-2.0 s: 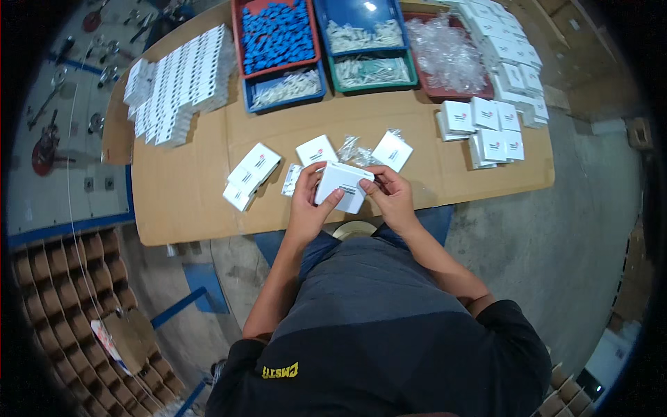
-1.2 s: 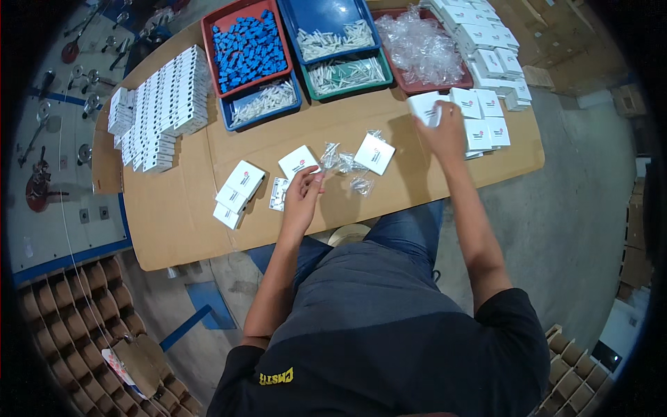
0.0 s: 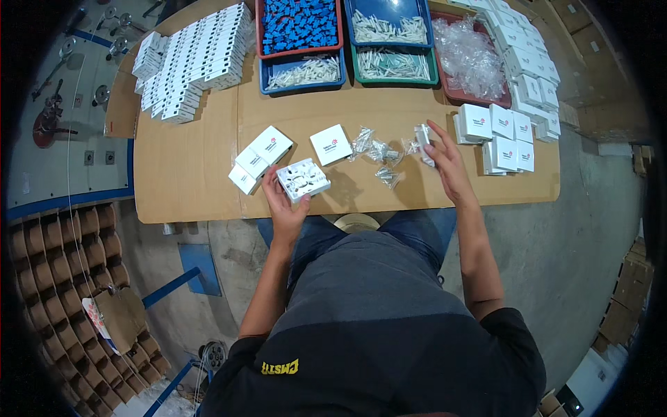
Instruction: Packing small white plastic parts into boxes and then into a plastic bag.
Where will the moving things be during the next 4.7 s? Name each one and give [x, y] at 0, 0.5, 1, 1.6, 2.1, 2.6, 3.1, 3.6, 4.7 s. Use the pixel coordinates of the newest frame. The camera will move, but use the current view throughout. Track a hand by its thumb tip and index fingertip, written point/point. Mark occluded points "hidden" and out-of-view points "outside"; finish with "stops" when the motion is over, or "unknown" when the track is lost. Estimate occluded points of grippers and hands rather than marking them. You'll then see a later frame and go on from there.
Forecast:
white plastic box base: [303, 180] [331, 168] [331, 164] [331, 159] hidden hidden hidden hidden hidden
white box lid with logo: [425, 145] [355, 165] [344, 163] [346, 167] [362, 167] [383, 167] [459, 171] [469, 158] [474, 159]
left hand: [307, 193]/[279, 167] [310, 156]/[334, 133] [312, 153]/[339, 129] [343, 165]/[339, 133] [367, 176]/[363, 148] [371, 159]/[374, 155] [346, 161]/[346, 155] [328, 169]/[330, 164] [330, 177]/[331, 171]
right hand: [424, 149]/[428, 127] [348, 185]/[356, 147] [336, 187]/[343, 150] [367, 163]/[361, 149] [392, 122]/[378, 143] [396, 178]/[394, 170] [459, 181]/[457, 183] [455, 174]/[466, 165] [490, 162]/[509, 155]

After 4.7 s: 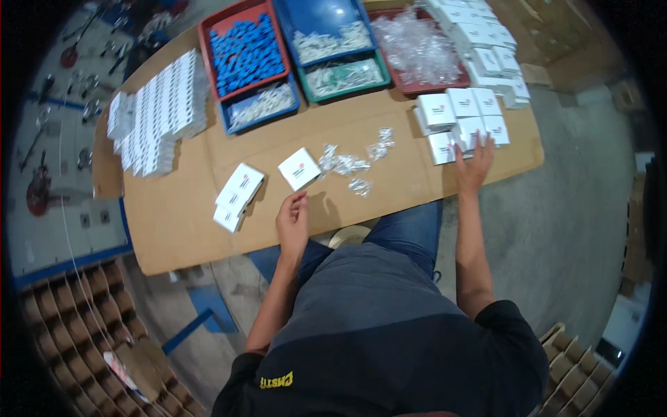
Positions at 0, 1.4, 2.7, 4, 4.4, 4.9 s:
white box lid with logo: [299, 169] [302, 210] [321, 144] stops
white box lid with logo: [245, 180] [245, 180] [242, 185] [350, 144] stops
white box lid with logo: [232, 199] [232, 199] [232, 199] [232, 199] [231, 194] [276, 216]
left hand: [303, 201]/[304, 195] [283, 203]/[305, 192] [258, 223]/[273, 215] [337, 195]/[313, 171] [276, 234]/[279, 228] [263, 203]/[289, 192]
right hand: [460, 146]/[477, 133] [301, 228]/[287, 201] [247, 204]/[238, 178] [268, 170]/[266, 152] [236, 209]/[228, 185] [284, 229]/[269, 200]

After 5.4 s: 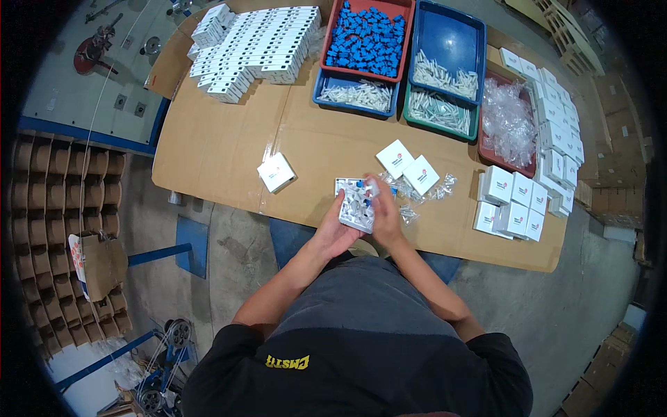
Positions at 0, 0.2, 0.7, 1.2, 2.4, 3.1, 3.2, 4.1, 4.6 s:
white box lid with logo: [373, 190] [401, 183] [416, 176] stops
white plastic box base: [356, 208] [345, 200] [328, 184] [313, 169] [313, 169] [313, 169] [313, 169] [319, 169] [313, 189]
white box lid with logo: [276, 172] [276, 172] [276, 172] [258, 184] [414, 183] [432, 193] stops
white plastic box base: hidden hidden hidden hidden [314, 201] [322, 208] [313, 207] [291, 178] [287, 176]
small blue plastic part: hidden hidden hidden hidden [320, 186] [332, 193] [330, 195] hidden hidden
small blue plastic part: [367, 202] [355, 189] [327, 173] [303, 159] [303, 159] [303, 159] [303, 159] [309, 159] [300, 173]
left hand: [342, 190]/[367, 188] [330, 182]/[357, 186] [321, 181]/[306, 166] [263, 214]/[279, 209] [294, 188]/[322, 183] [329, 215]/[329, 191] [320, 212]/[316, 189] [288, 181]/[262, 174] [292, 168]/[314, 166]
right hand: [359, 205]/[361, 181] [392, 186]/[406, 165] [286, 169]/[290, 151] [262, 195]/[259, 167] [407, 187]/[425, 169] [325, 199]/[329, 197] [323, 200]/[329, 197] [316, 166]/[314, 153] [304, 185]/[301, 168]

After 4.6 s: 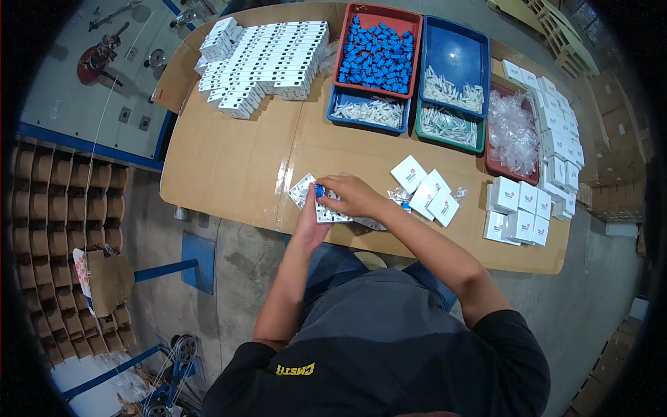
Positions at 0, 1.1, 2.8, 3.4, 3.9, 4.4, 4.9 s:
white plastic box base: [366, 220] [366, 220] [349, 218] [359, 215] stops
white plastic box base: [396, 215] [396, 215] [396, 215] [391, 215] [379, 221] [370, 234] [355, 223]
white plastic box base: [331, 205] [326, 196] [330, 174] stops
small blue plastic part: [405, 206] [405, 206] [405, 206] [398, 201] [381, 207] [378, 199] [375, 192]
left hand: [308, 185]/[329, 183] [325, 191]/[311, 183] [335, 207]/[339, 202] [351, 219]/[333, 198] [361, 195]/[376, 206] [354, 209]/[372, 214] [336, 207]/[359, 202]
right hand: [323, 202]/[318, 186] [384, 198]/[388, 193] [395, 169]/[401, 163] [392, 204]/[402, 199] [372, 214]/[373, 196] [356, 221]/[354, 210] [370, 200]/[369, 190]

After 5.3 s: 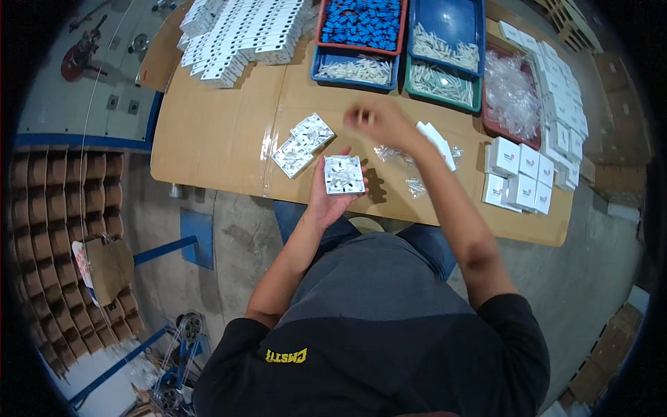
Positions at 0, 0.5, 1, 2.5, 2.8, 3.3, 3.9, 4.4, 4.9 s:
white plastic box base: [344, 175] [346, 180] [303, 191] [322, 187] [322, 187] [322, 187] [322, 187] [322, 186] [305, 176]
white plastic box base: [313, 132] [313, 132] [313, 132] [333, 121] [337, 131] [329, 133] stops
small clear bag of parts: hidden [368, 163] [372, 137] hidden hidden hidden hidden hidden hidden
small clear bag of parts: hidden hidden hidden hidden hidden [292, 153] [304, 142] hidden hidden
left hand: [320, 158]/[348, 151] [324, 163]/[352, 160] [290, 183]/[296, 175] [336, 151]/[307, 115] [347, 151]/[328, 109] [303, 177]/[270, 144] [300, 175]/[275, 148] [330, 206]/[304, 174] [281, 180]/[297, 153]
right hand: [351, 128]/[351, 117] [375, 167]/[376, 165] [351, 177]/[350, 168] [348, 127]/[348, 125] [347, 130]/[347, 128] [312, 148]/[313, 142] [313, 142]/[315, 137] [428, 164]/[441, 147] [456, 159]/[435, 140]

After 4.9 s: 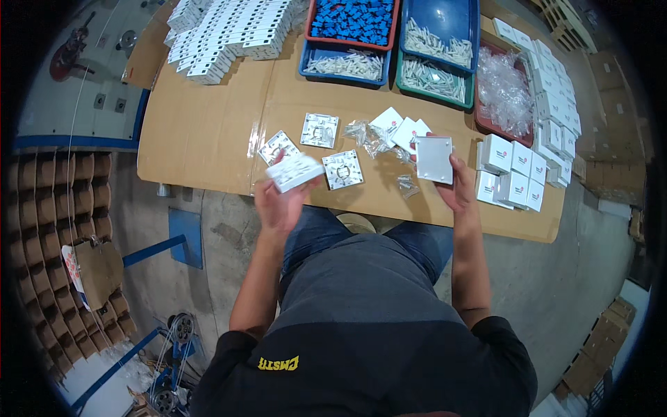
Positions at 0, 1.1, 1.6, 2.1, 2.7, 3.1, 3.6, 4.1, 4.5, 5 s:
white plastic box base: [295, 172] [356, 167] [356, 171] [370, 173] [385, 177] [396, 179] hidden hidden hidden hidden
white box lid with logo: [434, 160] [371, 170] [369, 172] [372, 183] [382, 165] [403, 186] [415, 198] [469, 198] [488, 191] [491, 182]
left hand: [271, 176]/[287, 148] [348, 149]/[375, 147] [348, 152]/[371, 151] [376, 193]/[379, 180] [370, 175]/[366, 150] [389, 189]/[392, 170] [404, 189]/[404, 179] [421, 181]/[419, 164] [350, 189]/[341, 169] [340, 190]/[320, 156]
right hand: [451, 157]/[429, 138] [370, 196]/[368, 159] [369, 199]/[366, 163] [375, 148]/[377, 155] [392, 178]/[394, 160] [400, 195]/[404, 182] [412, 201]/[421, 185] [465, 208]/[470, 205] [485, 203]/[483, 205] [426, 157]/[435, 143]

